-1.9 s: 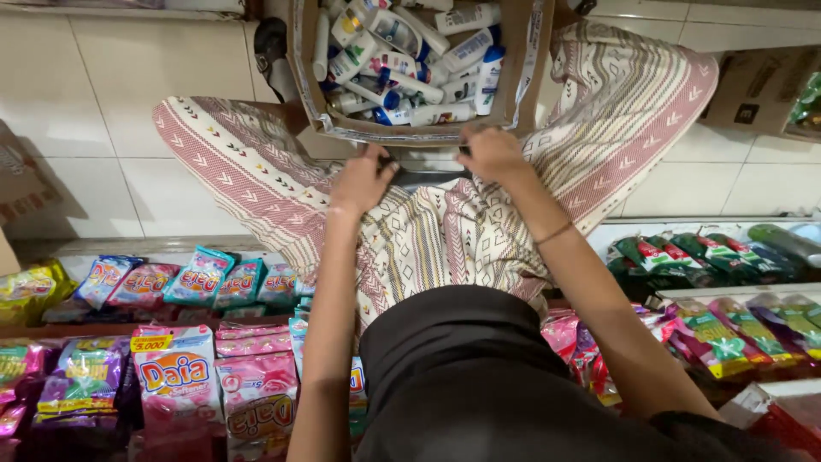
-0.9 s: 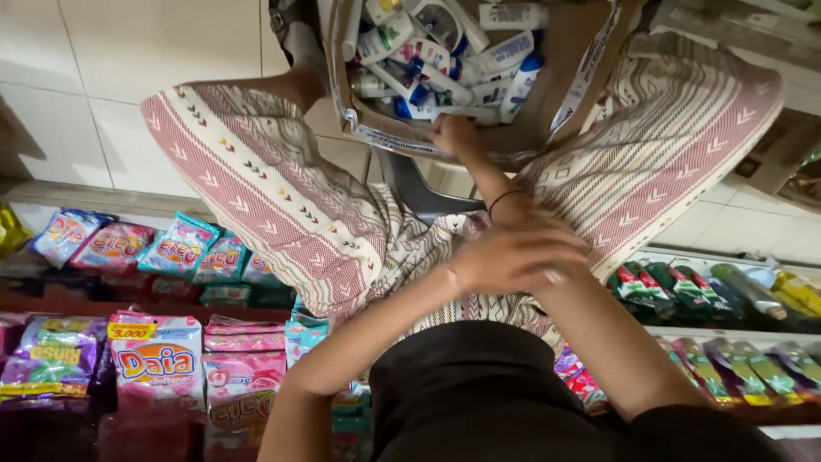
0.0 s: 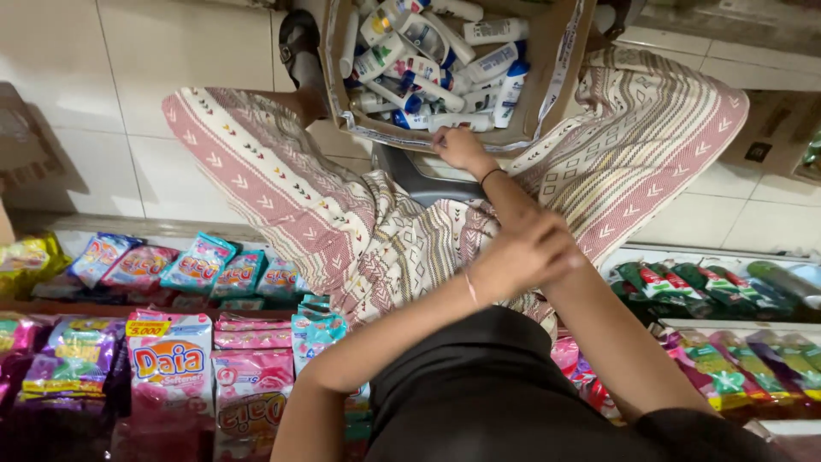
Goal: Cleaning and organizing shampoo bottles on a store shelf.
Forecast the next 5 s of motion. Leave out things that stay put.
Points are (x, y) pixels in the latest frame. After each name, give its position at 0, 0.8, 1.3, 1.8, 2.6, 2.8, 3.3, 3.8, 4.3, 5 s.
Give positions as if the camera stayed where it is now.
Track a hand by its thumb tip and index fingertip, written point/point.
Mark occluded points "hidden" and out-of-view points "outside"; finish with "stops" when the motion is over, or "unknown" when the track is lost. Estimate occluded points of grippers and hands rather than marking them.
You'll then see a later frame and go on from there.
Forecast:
white shampoo bottle with blue cap and green label: (378, 58) (378, 58) (378, 58) (378, 58) (378, 58) (369, 94) (374, 95) (421, 125) (460, 144) (416, 184)
open cardboard box of shampoo bottles: (452, 58) (449, 68) (453, 60) (399, 48) (373, 38) (373, 34) (378, 26) (440, 50) (465, 79) (465, 79)
left hand: (567, 259)/(564, 240) (622, 378)/(646, 327) (465, 154)/(461, 145) (426, 136)/(418, 121) (422, 146)/(417, 142) (423, 146)/(417, 141) (420, 139)/(412, 128) (455, 142)/(446, 134) (453, 141)/(439, 139) (378, 169)/(430, 167)
right hand: (432, 146)/(434, 140) (425, 148)/(430, 143) (433, 146)/(432, 140) (410, 121)/(411, 112) (383, 98)/(379, 66) (384, 118)/(388, 75) (390, 127)/(402, 109) (430, 161)/(442, 150) (467, 163)/(479, 156) (445, 244)/(453, 234)

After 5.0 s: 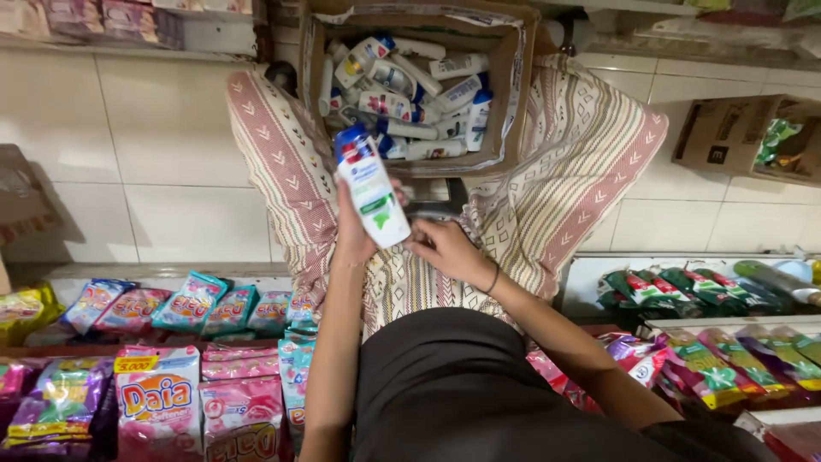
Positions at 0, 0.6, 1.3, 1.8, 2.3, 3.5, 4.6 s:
white shampoo bottle with blue cap and green label: (371, 187) (354, 179) (353, 195) (357, 184) (344, 171) (345, 201) (346, 191)
beige cleaning cloth: hidden hidden hidden outside (342, 233) (328, 192) (342, 198)
left hand: (338, 179)/(387, 174) (321, 163)/(369, 161) (323, 174)/(370, 174) (322, 162)/(374, 155) (323, 164)/(352, 133) (323, 170)/(327, 133) (330, 160)/(353, 150)
right hand: (407, 245)/(414, 236) (461, 78)/(463, 83) unknown

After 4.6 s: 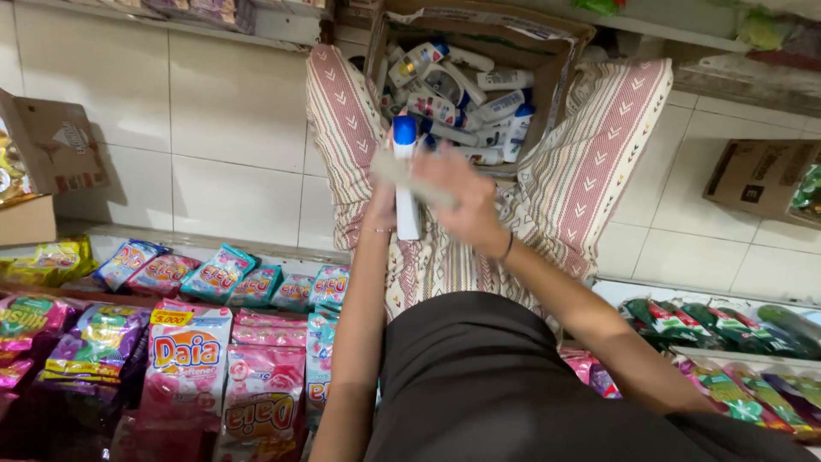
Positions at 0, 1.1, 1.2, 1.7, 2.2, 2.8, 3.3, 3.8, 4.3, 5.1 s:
white shampoo bottle with blue cap and green label: (405, 177) (410, 192) (411, 199) (423, 228) (428, 211) (418, 232) (430, 214) (432, 217) (438, 219) (438, 204)
beige cleaning cloth: (408, 180) (435, 202) (426, 145) (413, 191) (457, 260) (402, 177) (452, 271) (421, 185) (438, 187) (482, 177)
left hand: (392, 146)/(414, 140) (391, 148)/(405, 129) (390, 150)/(404, 134) (413, 171)/(422, 168) (398, 158)/(409, 166) (393, 161)/(419, 167) (410, 148)/(431, 160) (411, 160)/(433, 164) (422, 163)/(443, 164) (422, 153)/(448, 146)
right hand: (426, 186)/(407, 182) (449, 210)/(430, 197) (445, 165)/(428, 137) (443, 216)/(412, 199) (466, 270)/(450, 279) (434, 220)/(403, 200) (487, 253)/(457, 264) (452, 194)/(426, 196) (469, 197)/(442, 187) (500, 183)/(486, 158)

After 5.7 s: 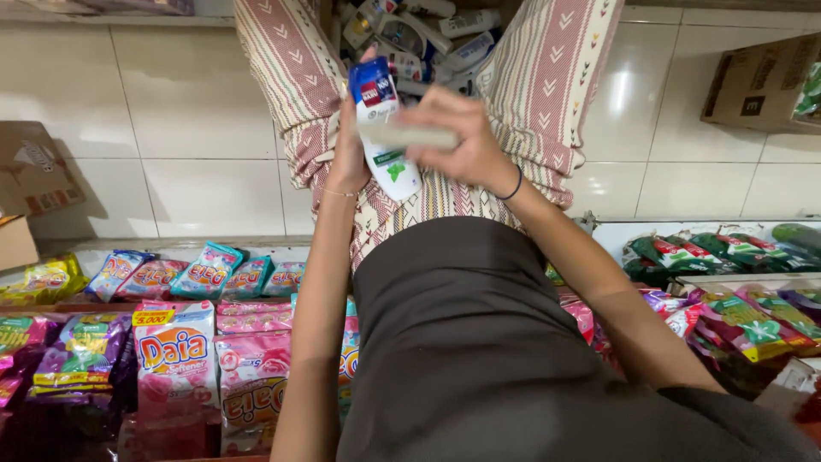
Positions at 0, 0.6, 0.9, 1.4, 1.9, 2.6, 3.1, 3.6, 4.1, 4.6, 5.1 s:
white shampoo bottle with blue cap and green label: (384, 130) (388, 141) (389, 136) (393, 144) (387, 136) (387, 136) (394, 145) stops
beige cleaning cloth: (408, 135) (393, 91) (402, 201) (392, 77) (409, 180) (392, 204) (397, 118) (401, 155) (400, 145) (403, 115) (395, 152)
left hand: (344, 91)/(367, 57) (355, 98)/(388, 100) (357, 92)/(378, 75) (362, 98)/(380, 89) (359, 95)/(386, 100) (358, 99)/(380, 99) (363, 99)/(386, 102) (364, 101)/(384, 100) (370, 96)/(389, 97) stops
right hand: (412, 151)/(403, 113) (397, 107)/(391, 70) (417, 200)/(407, 191) (393, 94)/(389, 79) (418, 183)/(410, 177) (400, 199)/(392, 190) (397, 138)/(393, 117) (409, 177)/(419, 155) (405, 166)/(423, 146) (405, 134)/(430, 126) (400, 168)/(419, 156)

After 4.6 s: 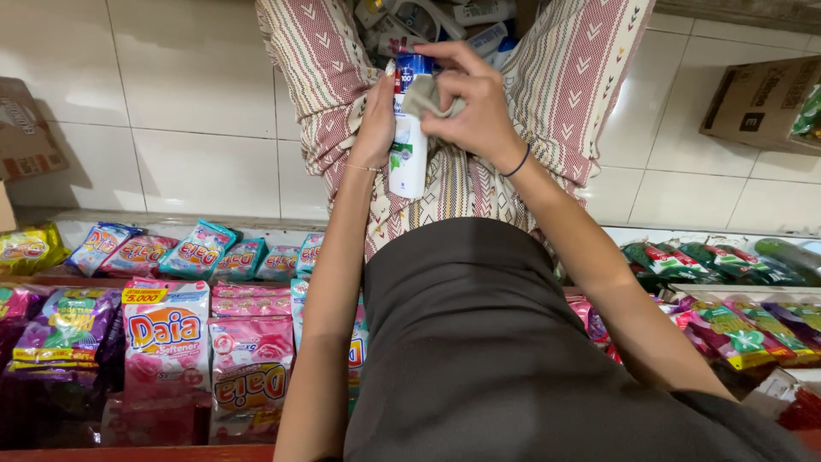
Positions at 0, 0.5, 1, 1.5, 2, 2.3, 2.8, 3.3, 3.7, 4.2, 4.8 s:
white shampoo bottle with blue cap and green label: (410, 126) (409, 124) (409, 124) (403, 126) (405, 119) (401, 115) (406, 119) (403, 130) (392, 122) (383, 119) (391, 122)
beige cleaning cloth: (426, 99) (416, 136) (426, 97) (414, 154) (414, 106) (401, 69) (414, 172) (406, 47) (405, 194) (371, 76) (389, 180)
left hand: (386, 76)/(408, 78) (383, 72)/(405, 74) (386, 70)/(408, 72) (383, 67)/(396, 42) (382, 62)/(397, 44) (378, 60)/(390, 43) (384, 60)/(399, 45) (381, 75)/(392, 52) (366, 61)/(389, 46) (368, 76)/(386, 46) (351, 64)/(387, 39)
right hand: (427, 119)/(453, 112) (419, 154)/(440, 143) (426, 110)/(456, 107) (410, 166)/(430, 149) (400, 126)/(417, 116) (394, 81)/(413, 78) (411, 178)/(424, 167) (395, 63)/(415, 59) (412, 209)/(417, 188) (366, 87)/(389, 76) (402, 192)/(403, 171)

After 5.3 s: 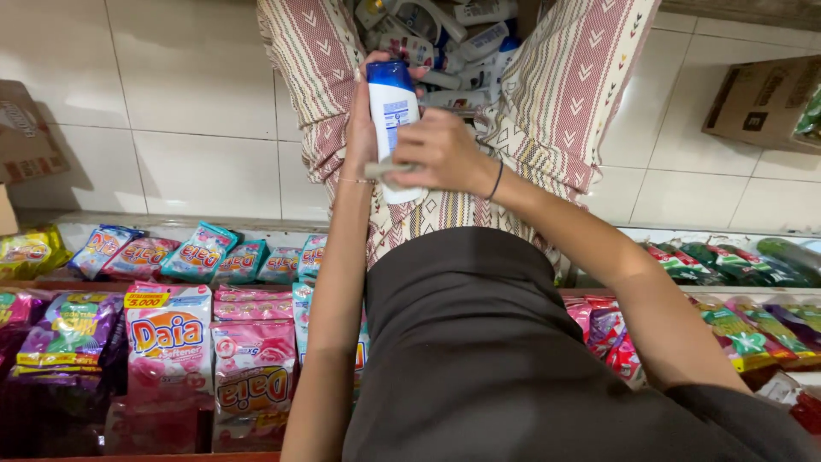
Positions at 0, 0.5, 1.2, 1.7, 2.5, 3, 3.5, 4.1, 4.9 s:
white shampoo bottle with blue cap and green label: (396, 131) (407, 141) (406, 129) (413, 141) (407, 127) (414, 142) (407, 134) (435, 168) (392, 129)
beige cleaning cloth: (387, 171) (385, 59) (408, 202) (406, 54) (408, 144) (412, 63) (444, 188) (425, 112) (457, 119)
left hand: (360, 70)/(389, 54) (366, 85)/(389, 70) (383, 75)/(393, 62) (389, 83)/(399, 75) (375, 75)/(392, 65) (383, 84)/(403, 76) (375, 75)/(405, 65) (446, 163)/(446, 123) (367, 97)/(400, 98)
right hand: (389, 181)/(405, 167) (381, 63)/(405, 60) (421, 217)/(422, 196) (401, 54)/(412, 39) (405, 127)/(411, 119) (417, 48)/(429, 45) (446, 178)/(455, 173) (432, 154)/(430, 98) (465, 114)/(472, 120)

